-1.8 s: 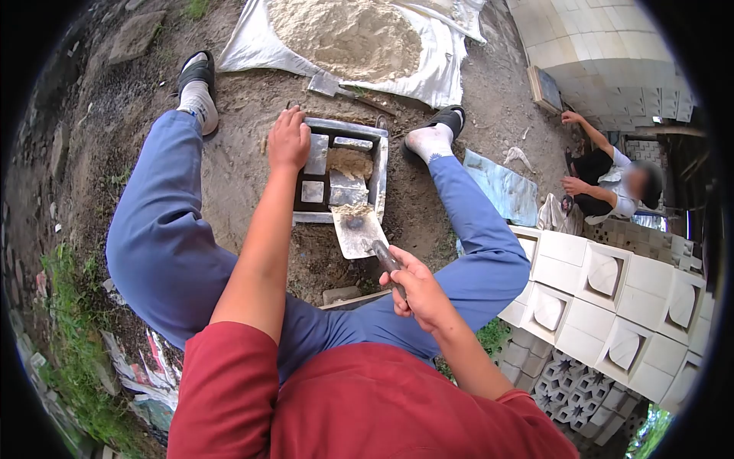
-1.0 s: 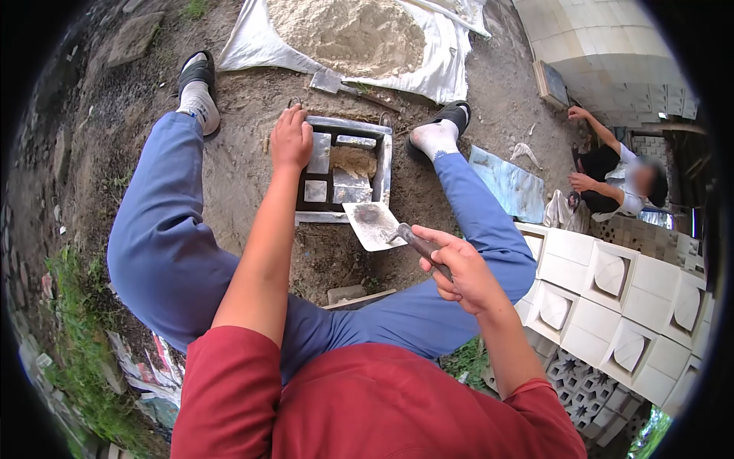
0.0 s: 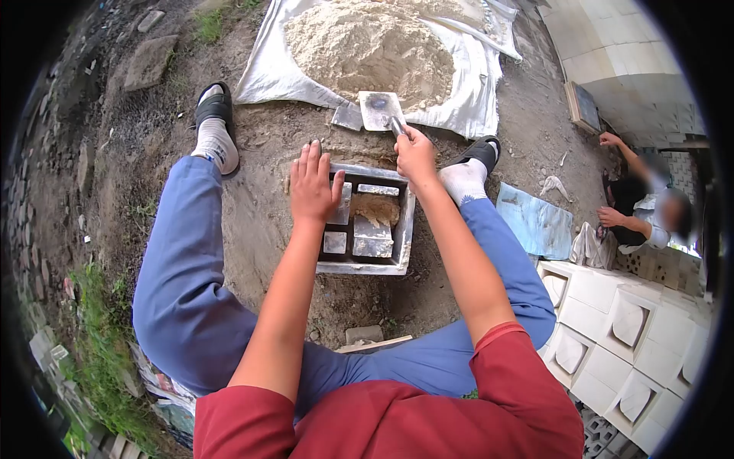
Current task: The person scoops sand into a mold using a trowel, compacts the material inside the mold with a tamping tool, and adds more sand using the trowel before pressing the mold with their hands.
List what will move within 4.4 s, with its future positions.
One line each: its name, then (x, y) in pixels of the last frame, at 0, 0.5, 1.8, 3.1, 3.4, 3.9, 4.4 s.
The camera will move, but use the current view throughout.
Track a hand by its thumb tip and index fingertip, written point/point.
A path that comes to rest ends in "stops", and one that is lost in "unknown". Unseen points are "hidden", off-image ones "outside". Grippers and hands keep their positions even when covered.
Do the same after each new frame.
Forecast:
metal trowel with square blade and dark handle: (385, 116) (371, 96) (404, 318) (394, 314) (392, 295) (392, 291) (411, 257)
left hand: (339, 170)/(326, 154) (347, 173)/(334, 155) (345, 209)/(344, 178) (336, 208)/(334, 176) (331, 205)/(327, 174) unknown
right hand: (398, 135)/(395, 127) (380, 110)/(376, 106) (417, 349)/(416, 330) (408, 344)/(409, 321) (400, 328)/(406, 304) (400, 325)/(405, 302) (425, 293)/(420, 272)

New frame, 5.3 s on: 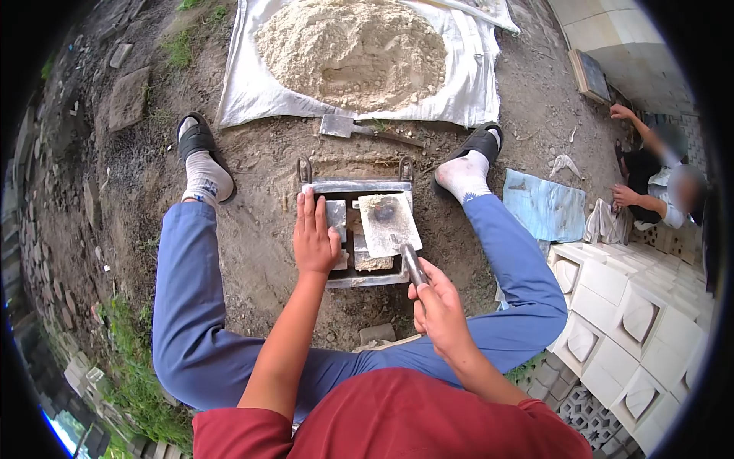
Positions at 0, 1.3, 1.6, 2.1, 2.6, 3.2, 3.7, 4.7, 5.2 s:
metal trowel with square blade and dark handle: (396, 234) (377, 82) (381, 95) (384, 104) stops
left hand: (330, 228)/(320, 197) (333, 228)/(320, 197) (332, 230)/(322, 198) (334, 230)/(323, 200) (332, 229)/(318, 198) (333, 231)/(321, 201) (332, 233)/(321, 201) (337, 254)/(322, 226) (335, 257)/(322, 228)
right hand: (419, 284)/(414, 260) (380, 93)/(386, 87) (392, 126)/(395, 110) (403, 224)/(421, 190) (388, 228)/(410, 191) unknown

